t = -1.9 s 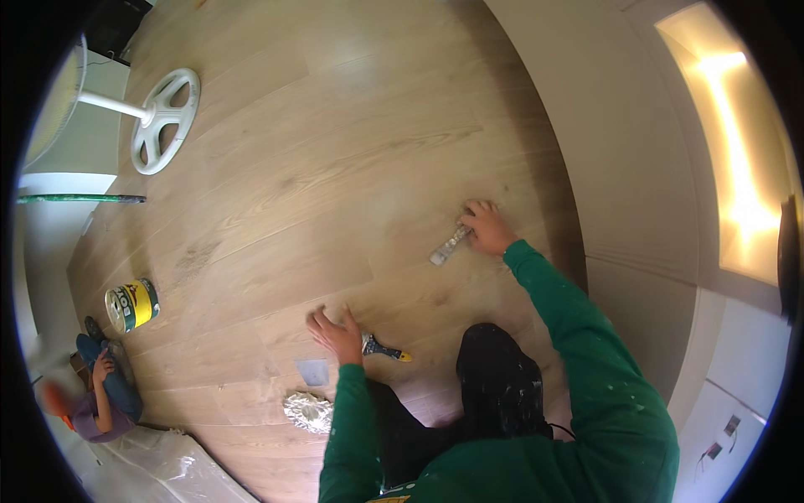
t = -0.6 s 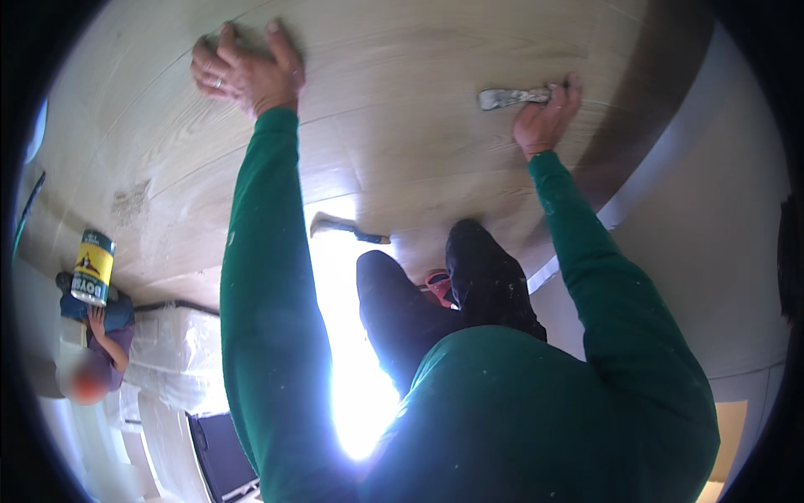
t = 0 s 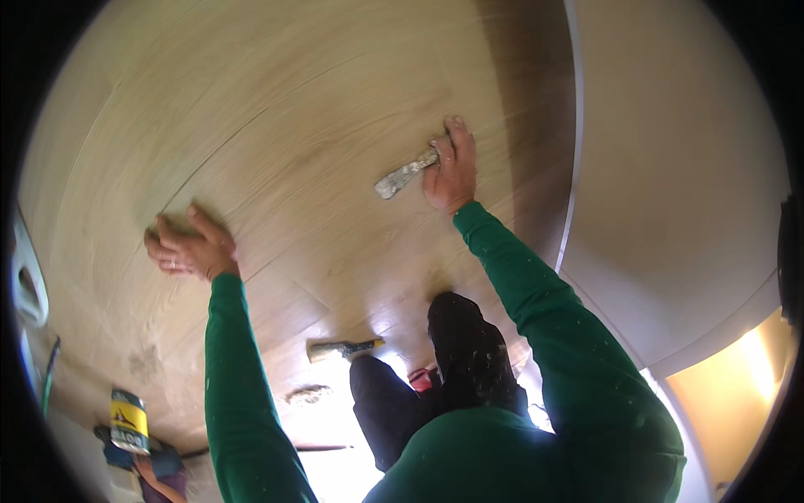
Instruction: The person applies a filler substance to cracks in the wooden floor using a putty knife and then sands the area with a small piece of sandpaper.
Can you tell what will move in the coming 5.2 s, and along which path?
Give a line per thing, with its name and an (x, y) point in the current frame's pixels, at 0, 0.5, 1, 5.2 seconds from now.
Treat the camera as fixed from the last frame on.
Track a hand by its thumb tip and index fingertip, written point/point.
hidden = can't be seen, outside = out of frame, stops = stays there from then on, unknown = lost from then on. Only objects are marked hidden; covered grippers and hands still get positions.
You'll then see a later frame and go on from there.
paint-stained putty knife: (412, 170) (410, 160) (406, 155) (460, 243)
left hand: (196, 202)/(156, 214) (190, 206)/(149, 214) (185, 201)/(140, 212) (180, 190)/(132, 210)
right hand: (437, 159)/(435, 138) (432, 158)/(432, 137) (432, 155)/(428, 136) (462, 226)/(466, 217)

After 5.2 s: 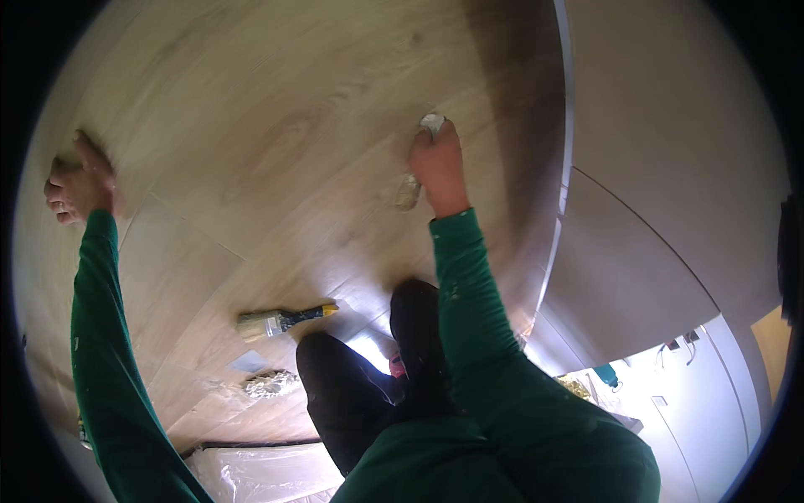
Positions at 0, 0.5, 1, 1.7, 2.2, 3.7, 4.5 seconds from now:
paint-stained putty knife: (420, 157) (522, 89) (478, 119) (434, 153) (412, 152) (430, 80) (233, 274)
right hand: (419, 131)/(426, 122) (532, 72)/(526, 72) (485, 97)/(484, 97) (435, 130)/(444, 125) (423, 120)/(431, 116) (355, 103)/(364, 98) (222, 259)/(233, 245)

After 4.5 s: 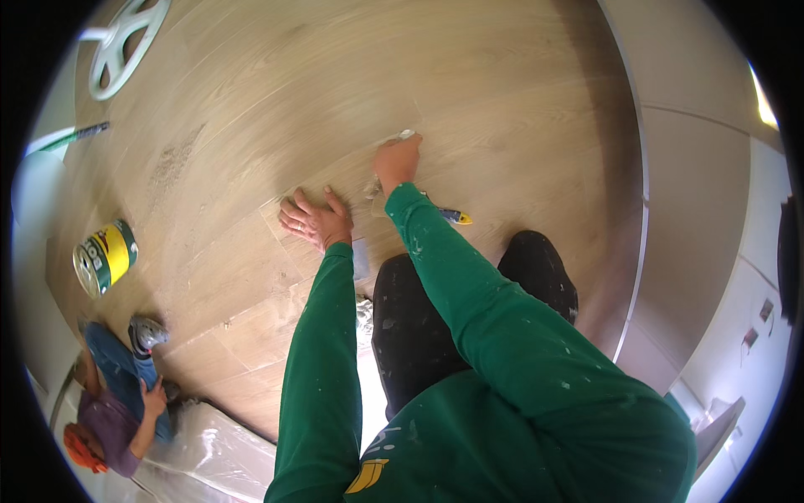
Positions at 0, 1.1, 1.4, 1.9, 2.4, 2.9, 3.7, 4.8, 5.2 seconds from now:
paint-stained putty knife: (391, 161) (280, 180) (263, 198) (310, 173) (359, 155) (275, 210) (378, 153) (408, 146) (346, 176)
left hand: (327, 187)/(293, 187) (337, 185)/(305, 181) (341, 186)/(309, 182) (334, 187)/(307, 182) (330, 190)/(304, 186) (342, 200)/(312, 194) (329, 195)/(309, 189) stops
right hand: (394, 139)/(405, 138) (277, 179)/(271, 177) (267, 196)/(263, 196) (315, 172)/(308, 170) (370, 166)/(352, 150) (283, 217)/(281, 208) (383, 161)/(378, 150) (420, 153)/(411, 141) (343, 188)/(342, 174)

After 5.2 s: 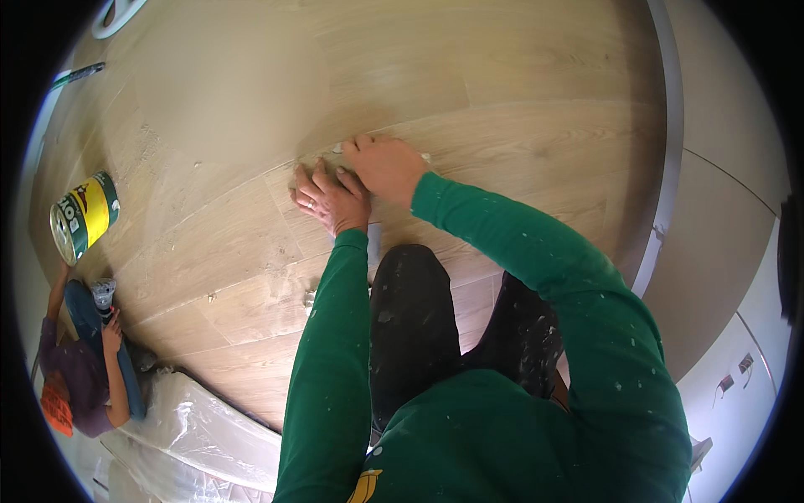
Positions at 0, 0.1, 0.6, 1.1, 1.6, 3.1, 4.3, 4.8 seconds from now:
paint-stained putty knife: (368, 152) (374, 149) (484, 127) (488, 217) (491, 240) (488, 253) stops
paintbrush with blue and yellow handle: (445, 198) (445, 198) (445, 198) (445, 198) (445, 198) (413, 187) hidden (665, 135)
left hand: (341, 169)/(318, 161) (340, 171)/(317, 162) (343, 169)/(320, 160) (323, 166)/(306, 160) (371, 212)/(359, 207) (424, 240)/(397, 223) (435, 245)/(411, 241) (436, 242)/(411, 239)
right hand: (363, 165)/(363, 148) (363, 165)/(362, 149) (484, 137)/(477, 122) (480, 224)/(481, 194) (473, 241)/(478, 213) (446, 200)/(450, 187) (656, 136)/(659, 134) (648, 138)/(651, 134)

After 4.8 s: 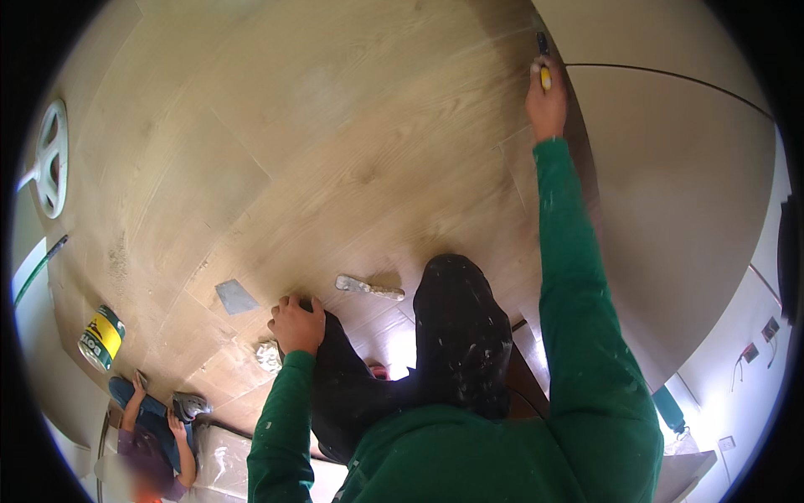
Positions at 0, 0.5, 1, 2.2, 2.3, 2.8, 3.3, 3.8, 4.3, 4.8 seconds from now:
paintbrush with blue and yellow handle: (543, 53) (493, 36) (420, 105) (427, 116) (453, 94) (453, 88) (443, 89) (439, 87) (434, 102) (327, 165)
right hand: (524, 70)/(528, 60) (479, 70)/(484, 56) (421, 132)/(430, 107) (433, 121)/(435, 101) (452, 99)/(457, 87) (454, 78)/(462, 72) (448, 72)/(457, 74) (444, 70)/(457, 72) (437, 84)/(446, 85) (334, 141)/(346, 140)

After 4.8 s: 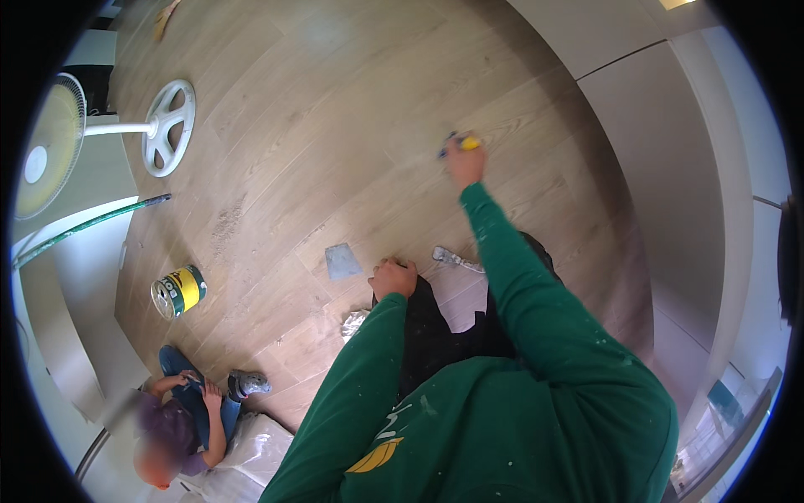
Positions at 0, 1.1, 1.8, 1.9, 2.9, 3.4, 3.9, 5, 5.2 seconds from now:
paintbrush with blue and yellow handle: (452, 143) (474, 132) (387, 207) (373, 212) (367, 159) (406, 175) (315, 275) (452, 164) (523, 165)
flat grey metal scraper plate: (342, 262) (342, 262) (342, 262) (342, 262) (350, 248) (321, 261) (312, 282) (298, 327) (316, 333)
left hand: (415, 257)/(401, 259) (419, 254)/(408, 259) (390, 249)/(374, 248) (382, 247)/(363, 248) (354, 254)/(348, 263) (329, 270)/(334, 273) (315, 279)/(327, 281) (307, 335)/(321, 330) (318, 337)/(331, 334)
right hand: (455, 133)/(462, 136) (460, 150)/(461, 140) (400, 217)/(399, 206) (396, 217)/(394, 207) (364, 184)/(358, 174) (399, 189)/(399, 178) (335, 288)/(327, 278) (452, 186)/(451, 173) (509, 178)/(514, 167)

